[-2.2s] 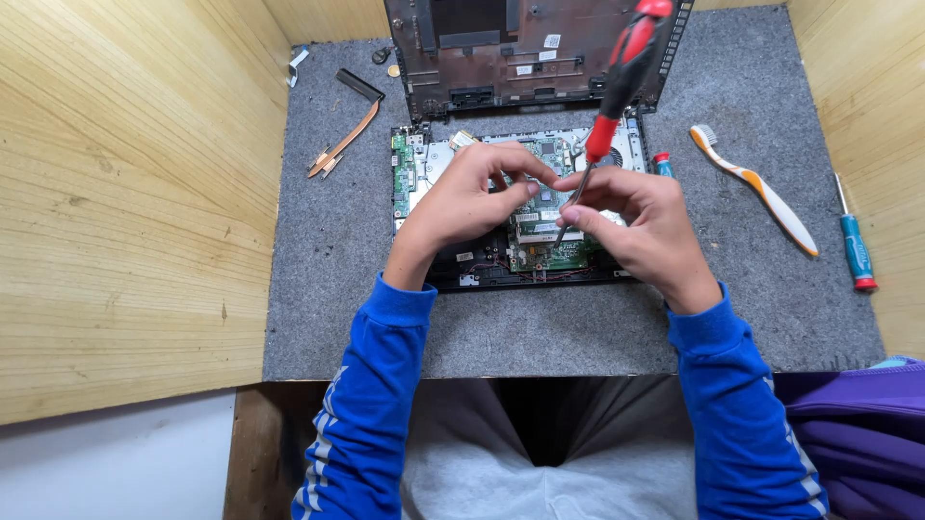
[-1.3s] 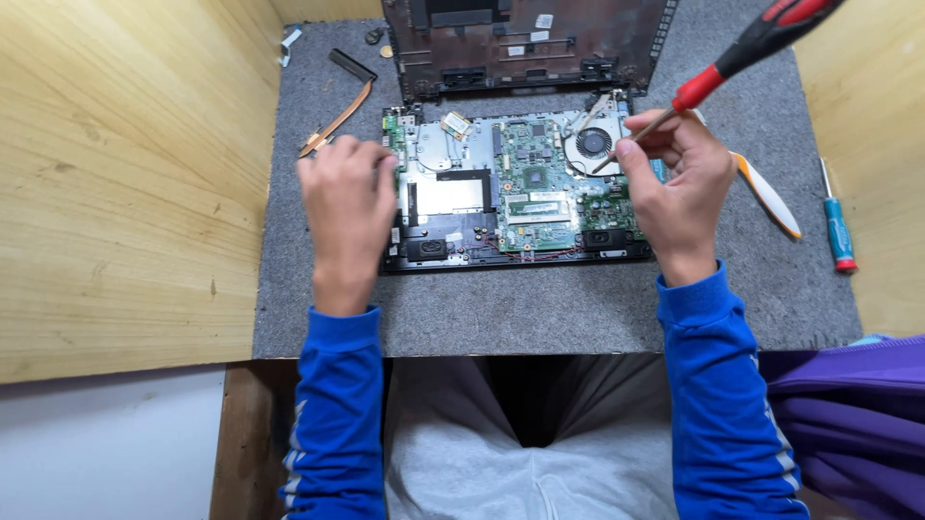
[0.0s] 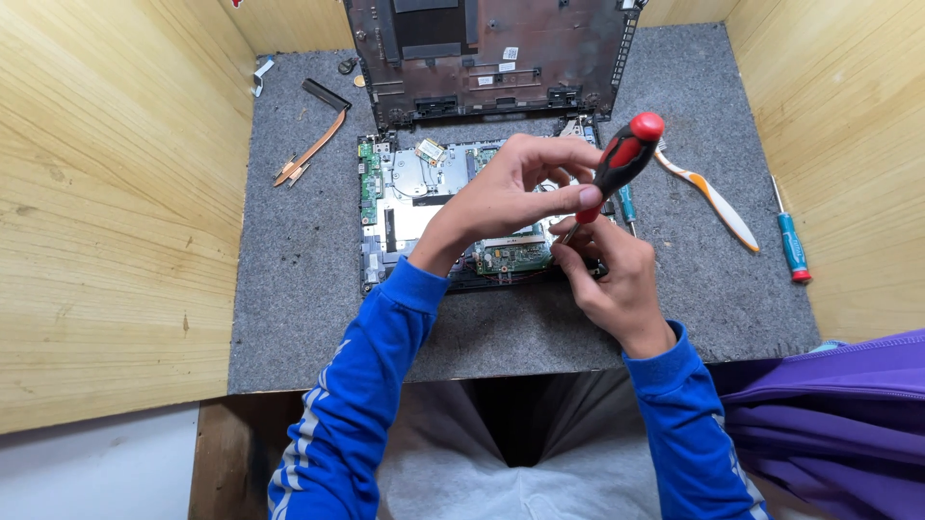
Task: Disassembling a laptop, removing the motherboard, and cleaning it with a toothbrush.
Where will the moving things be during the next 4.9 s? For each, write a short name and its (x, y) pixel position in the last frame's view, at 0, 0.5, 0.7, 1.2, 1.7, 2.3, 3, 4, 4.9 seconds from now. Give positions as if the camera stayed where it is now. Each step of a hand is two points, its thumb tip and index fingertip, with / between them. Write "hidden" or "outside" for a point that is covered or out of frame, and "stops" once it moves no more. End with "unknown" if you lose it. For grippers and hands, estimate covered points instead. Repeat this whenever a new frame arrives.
large red and black screwdriver: (603, 185) (606, 211) (602, 204) (603, 190) (578, 195) (557, 192) (572, 179) (585, 179) (618, 169)
left hand: (602, 201)/(627, 171) (600, 231)/(616, 214) (593, 227)/(608, 211) (591, 219)/(578, 204) (585, 237)/(596, 220) (603, 224)/(558, 222) (604, 227)/(582, 194) (598, 223)/(597, 180) (556, 216)/(573, 210)
right hand: (558, 240)/(555, 226) (559, 250)/(569, 238) (604, 226)/(606, 204) (567, 198)/(618, 162) (584, 207)/(599, 115) (544, 220)/(574, 175) (564, 207)/(584, 155) (580, 192)/(587, 162) (611, 178)/(611, 143)

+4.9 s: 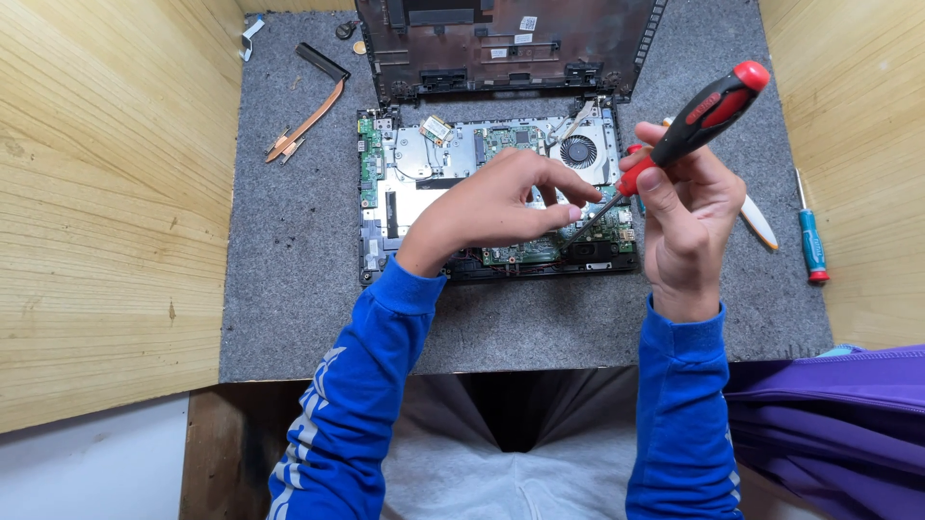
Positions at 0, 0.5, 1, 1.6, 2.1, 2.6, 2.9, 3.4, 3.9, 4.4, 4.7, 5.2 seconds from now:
large red and black screwdriver: (650, 160) (632, 172) (632, 174) (616, 191) (619, 202) (608, 198) (625, 190) (645, 184) (727, 162) (766, 162) (783, 152) (739, 199)
left hand: (580, 211)/(598, 203) (584, 242)/(592, 246) (587, 243)/(589, 247) (585, 257)/(574, 254) (588, 254)/(579, 254) (592, 251)/(586, 253) (609, 273)/(608, 237) (601, 232)/(603, 216) (577, 227)/(580, 226) (483, 199)/(480, 198) (303, 226)/(300, 219) (519, 205)/(532, 202)
right hand: (642, 170)/(644, 131) (622, 179)/(624, 140) (619, 180)/(621, 139) (595, 229)/(617, 151) (606, 228)/(575, 187) (607, 222)/(588, 181) (600, 219)/(592, 177) (613, 212)/(613, 169) (687, 174)/(694, 132) (723, 161)/(736, 132) (750, 148)/(748, 127) (706, 194)/(736, 160)

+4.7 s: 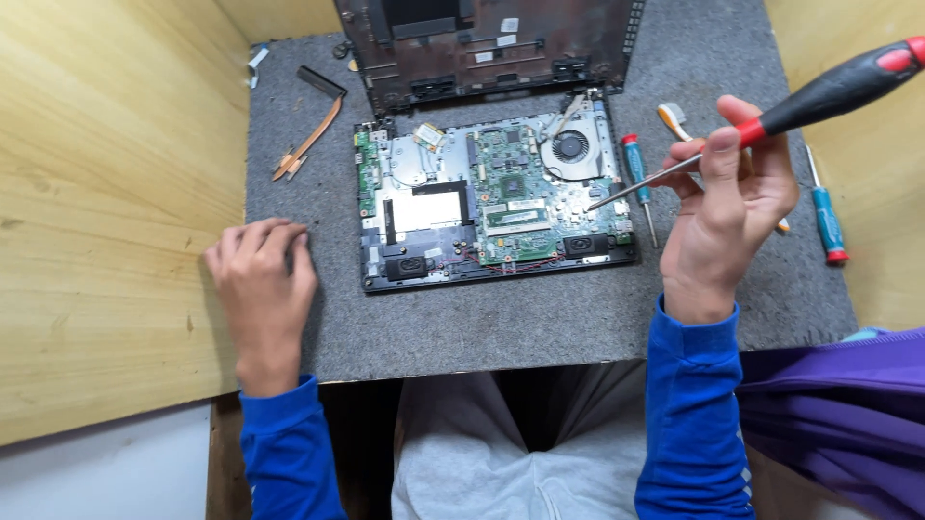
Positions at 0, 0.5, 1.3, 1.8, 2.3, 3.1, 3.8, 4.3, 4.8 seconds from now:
large red and black screwdriver: (760, 129) (719, 180) (708, 173) (711, 171) (691, 169) (639, 183) (677, 167) (680, 182) (666, 183)
left hand: (303, 238)/(300, 232) (504, 203)/(516, 200) (641, 229)/(652, 221) (640, 227)/(645, 226) (634, 230)/(629, 228) (626, 233)/(617, 226) (642, 222)/(642, 216) (650, 227)/(637, 216) (661, 224)/(647, 213)
right hand: (723, 128)/(725, 106) (683, 179)/(714, 142) (666, 177)/(702, 137) (665, 174)/(702, 136) (659, 178)/(704, 165) (656, 190)/(629, 171) (672, 200)/(670, 124) (646, 204)/(657, 142) (662, 202)/(655, 163)

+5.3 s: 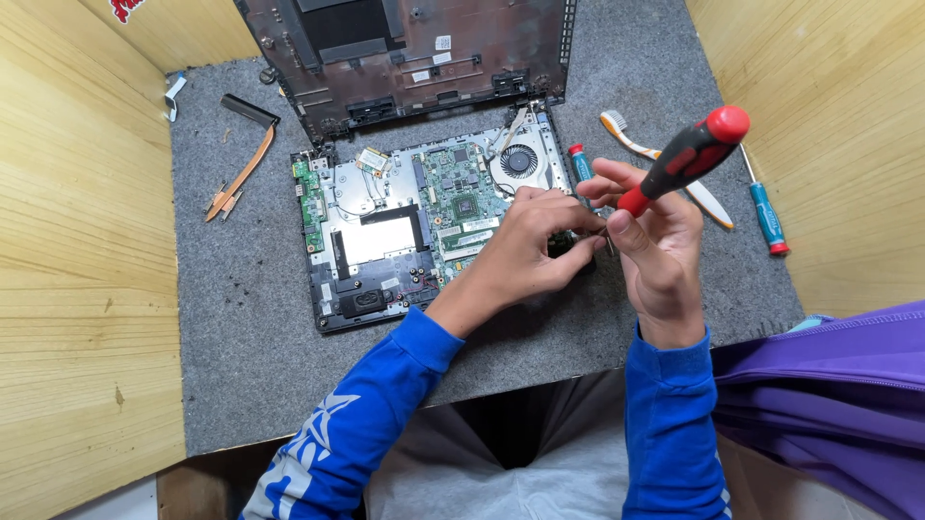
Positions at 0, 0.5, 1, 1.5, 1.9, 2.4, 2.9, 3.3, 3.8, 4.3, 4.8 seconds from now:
large red and black screwdriver: (643, 194) (656, 178) (720, 173) (737, 172) (711, 171) (708, 108) (666, 103) (651, 109) (631, 113) stops
left hand: (604, 241)/(605, 235) (573, 217)/(600, 213) (575, 235)/(574, 238) (361, 228)/(366, 216) (233, 297)/(225, 274) (267, 262)/(263, 265) (444, 208)/(447, 211) (557, 167)/(571, 164) (589, 170)/(600, 164) (596, 177)/(589, 172) (594, 173)/(595, 164)
right hand: (612, 216)/(600, 165) (621, 200)/(636, 161) (675, 191)/(695, 153) (697, 183)/(722, 149) (677, 183)/(699, 146) (671, 124)/(680, 104) (638, 119)/(639, 97) (624, 127)/(628, 105) (608, 136)/(605, 115) (602, 122)/(636, 95) (589, 142)/(602, 96)

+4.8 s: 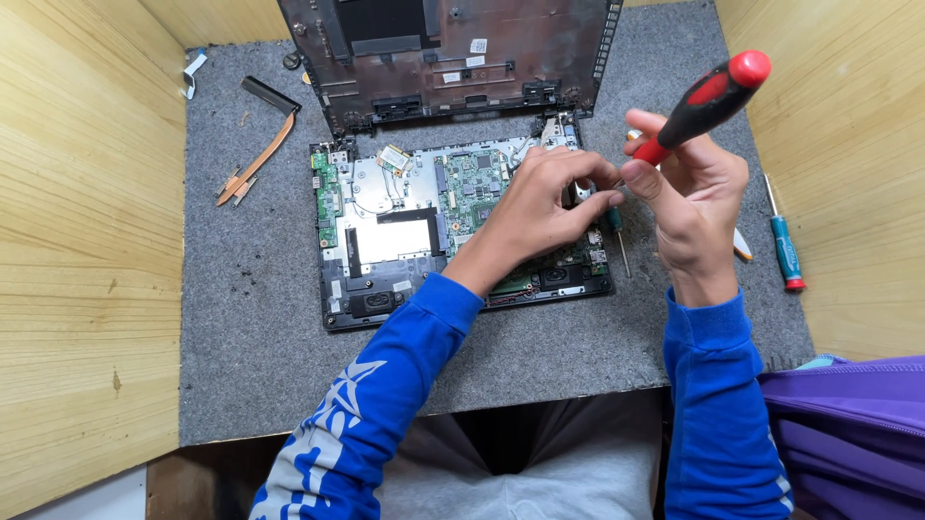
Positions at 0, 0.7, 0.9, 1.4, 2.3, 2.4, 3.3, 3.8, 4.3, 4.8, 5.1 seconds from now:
large red and black screwdriver: (661, 144) (656, 133) (640, 145) (680, 155) (667, 154) (665, 141) (714, 176) (701, 170) (697, 172) (683, 159) (688, 143)
left hand: (621, 196)/(622, 187) (616, 189)/(623, 184) (617, 198)/(601, 191) (620, 196)/(627, 190) (613, 198)/(611, 193) (616, 194)/(619, 185) (608, 192)/(627, 185) (600, 199)/(616, 200) (601, 201)/(617, 201) (606, 203)/(616, 201) (609, 201)/(617, 197)
right hand: (620, 166)/(637, 120) (658, 144)/(635, 119) (627, 162)/(633, 129) (624, 165)/(637, 128) (623, 166)/(658, 113) (636, 160)/(663, 118) (652, 162)/(652, 127) (637, 154)/(646, 148) (634, 153)/(644, 151) (615, 158)/(642, 126) (641, 148)/(656, 120)

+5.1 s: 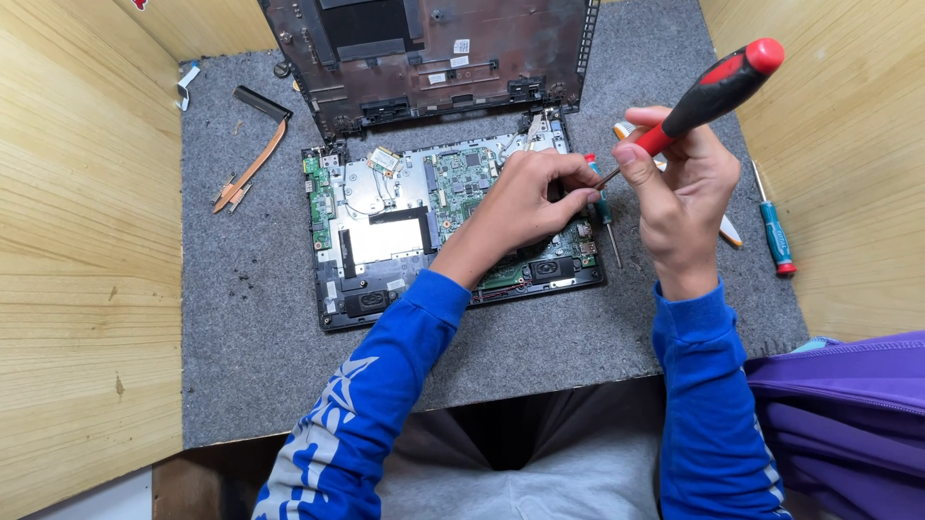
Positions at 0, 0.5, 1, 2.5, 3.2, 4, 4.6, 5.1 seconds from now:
large red and black screwdriver: (663, 133) (618, 129) (613, 132) (614, 247) hidden hidden hidden hidden
small teal screwdriver with red cap: (604, 208) (604, 208) (604, 208) (697, 132) (633, 154) (621, 160) stops
left hand: (595, 194)/(602, 190) (603, 192)/(583, 186) (605, 192)/(588, 184) (586, 153)/(609, 149) (546, 173)/(574, 179) (551, 175)/(566, 186) (587, 196)/(600, 184) (589, 191)/(594, 193)
right hand: (621, 140)/(635, 113) (620, 155)/(628, 114) (605, 157)/(613, 112) (690, 137)/(701, 123) (612, 148)/(657, 123) (608, 150)/(651, 126) (606, 148)/(643, 120) (606, 150)/(643, 124)

